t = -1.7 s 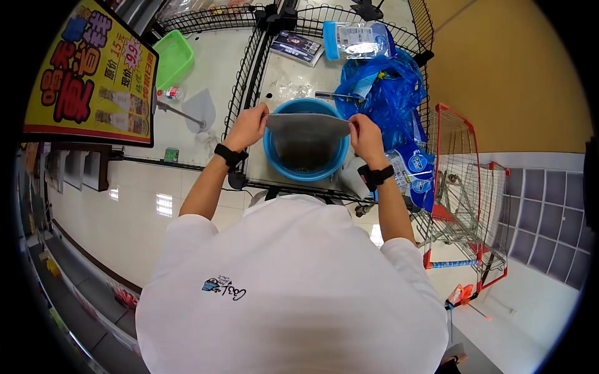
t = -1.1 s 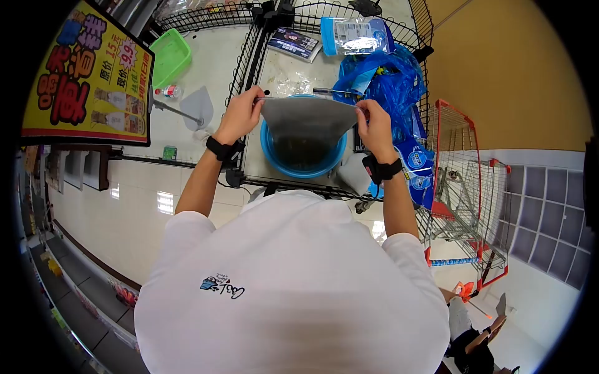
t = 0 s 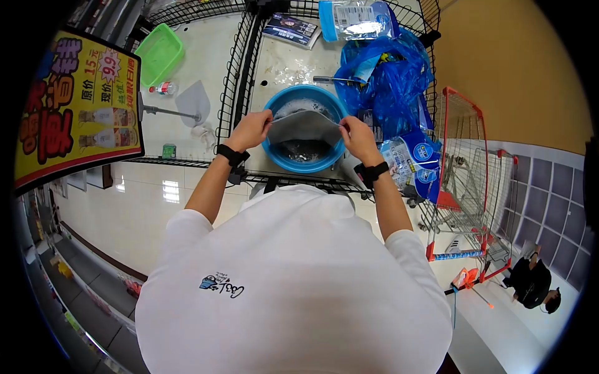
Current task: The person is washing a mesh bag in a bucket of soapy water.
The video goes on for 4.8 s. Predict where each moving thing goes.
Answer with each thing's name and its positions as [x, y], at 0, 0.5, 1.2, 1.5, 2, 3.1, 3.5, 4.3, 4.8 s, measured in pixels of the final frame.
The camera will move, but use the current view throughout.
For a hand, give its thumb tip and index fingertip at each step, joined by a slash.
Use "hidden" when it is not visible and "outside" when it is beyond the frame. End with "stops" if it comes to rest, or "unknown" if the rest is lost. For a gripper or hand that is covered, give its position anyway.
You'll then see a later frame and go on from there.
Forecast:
left hand: [269, 121]/[269, 119] [290, 136]/[293, 133] [293, 132]/[293, 130] [293, 134]/[295, 132] [292, 137]/[292, 134] stops
right hand: [343, 125]/[343, 123] [314, 138]/[310, 134] [312, 134]/[310, 130] [311, 136]/[310, 132] [314, 139]/[314, 136] [318, 138]/[315, 132] [315, 135]/[315, 134] [314, 144]/[311, 137] [315, 147]/[312, 143]

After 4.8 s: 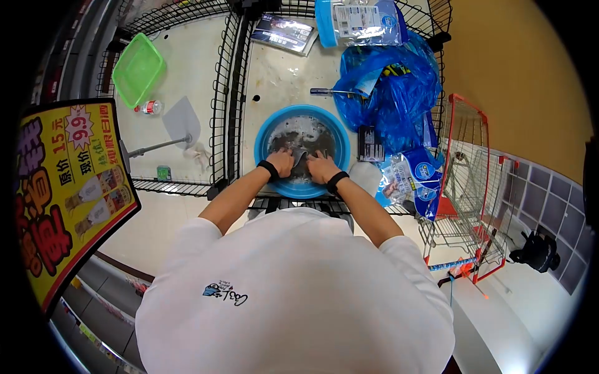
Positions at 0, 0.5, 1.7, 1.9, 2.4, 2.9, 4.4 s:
gray mesh bag: [300, 151] [303, 161] [307, 177] [309, 174] [304, 159] [301, 149] [300, 149]
left hand: [289, 163]/[290, 158] [273, 153]/[273, 148] [245, 162]/[245, 156] [252, 156]/[252, 151] [277, 161]/[277, 159] [289, 165]/[290, 163] [287, 165]/[286, 164]
right hand: [314, 171]/[311, 164] [333, 156]/[336, 154] [366, 169]/[367, 167] [371, 167]/[372, 164] [331, 161]/[332, 158] [311, 166]/[309, 162] [314, 167]/[312, 163]

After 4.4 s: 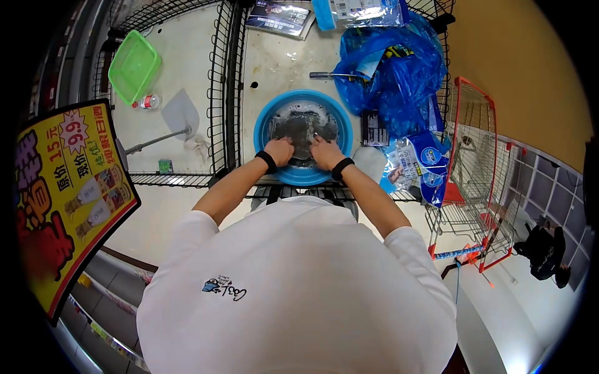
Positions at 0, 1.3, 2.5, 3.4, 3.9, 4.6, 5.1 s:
gray mesh bag: [300, 135] [303, 132] [303, 138] [303, 130] [305, 135] [304, 153] [301, 164]
left hand: [287, 152]/[287, 151] [292, 147]/[295, 140] [288, 155]/[284, 159] [292, 152]/[290, 150] [287, 157]/[285, 156] [270, 147]/[269, 142] [252, 143]/[251, 141]
right hand: [316, 153]/[314, 149] [309, 151]/[308, 145] [318, 160]/[320, 160] [316, 147]/[316, 144] [321, 156]/[321, 156] [337, 147]/[334, 143] [353, 152]/[348, 147]

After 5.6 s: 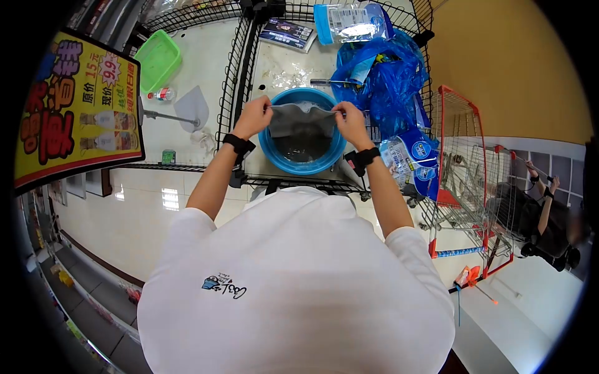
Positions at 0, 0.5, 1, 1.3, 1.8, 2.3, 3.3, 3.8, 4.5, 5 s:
left hand: [269, 105]/[268, 104] [289, 147]/[290, 140] [288, 141]/[289, 138] [293, 128]/[290, 124] [293, 134]/[290, 132] [291, 149]/[290, 148] [287, 141]/[286, 137] [289, 138]/[286, 133] [295, 136]/[296, 129] [291, 142]/[293, 133]
right hand: [338, 110]/[335, 107] [312, 138]/[310, 135] [311, 138]/[310, 138] [308, 130]/[310, 129] [310, 135]/[312, 134] [310, 146]/[309, 146] [315, 140]/[311, 135] [315, 140]/[315, 136] [307, 134]/[308, 131] [307, 136]/[308, 134]

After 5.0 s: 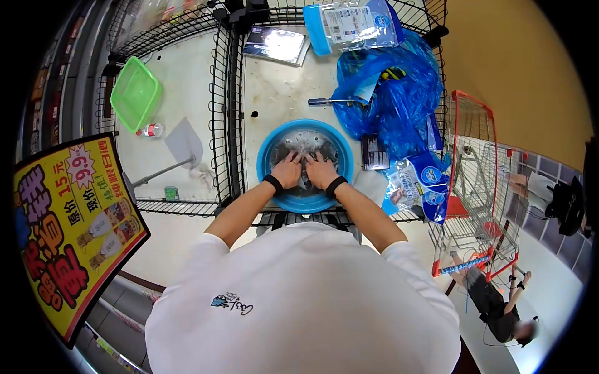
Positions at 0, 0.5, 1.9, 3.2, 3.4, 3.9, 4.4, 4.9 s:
gray mesh bag: [303, 158] [304, 161] [307, 182] [304, 156] [305, 158] stops
left hand: [293, 177]/[295, 164] [293, 172]/[290, 164] [280, 182]/[281, 181] [296, 168]/[301, 157] [294, 172]/[299, 160] [290, 173]/[294, 156] [291, 167]/[292, 156] [292, 184]/[291, 182]
right hand: [310, 170]/[311, 165] [316, 171]/[316, 163] [333, 181]/[333, 180] [311, 167]/[307, 157] [311, 169]/[309, 160] [315, 172]/[316, 160] [315, 174]/[315, 157] [310, 175]/[310, 171]

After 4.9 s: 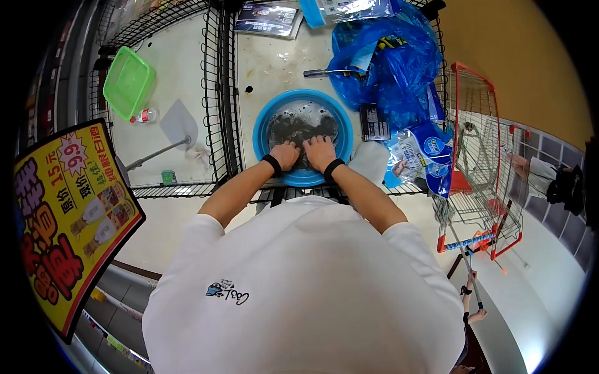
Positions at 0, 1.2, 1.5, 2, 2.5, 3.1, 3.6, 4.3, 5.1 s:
gray mesh bag: [301, 134] [306, 142] [302, 141] [303, 154] [298, 151] [301, 132] [301, 135] [302, 152] [306, 165]
left hand: [291, 158]/[290, 155] [279, 138]/[278, 136] [270, 135]/[269, 132] [249, 137]/[248, 131] [246, 145]/[244, 143] [292, 148]/[293, 142] [293, 148]/[293, 145] [258, 151]/[256, 149] [302, 165]/[297, 159]
right hand: [309, 148]/[308, 143] [320, 155]/[321, 154] [338, 142]/[339, 141] [354, 139]/[354, 134] [347, 138]/[348, 133] [317, 149]/[314, 146] [314, 145]/[313, 143] [347, 140]/[348, 135] [317, 153]/[321, 149]

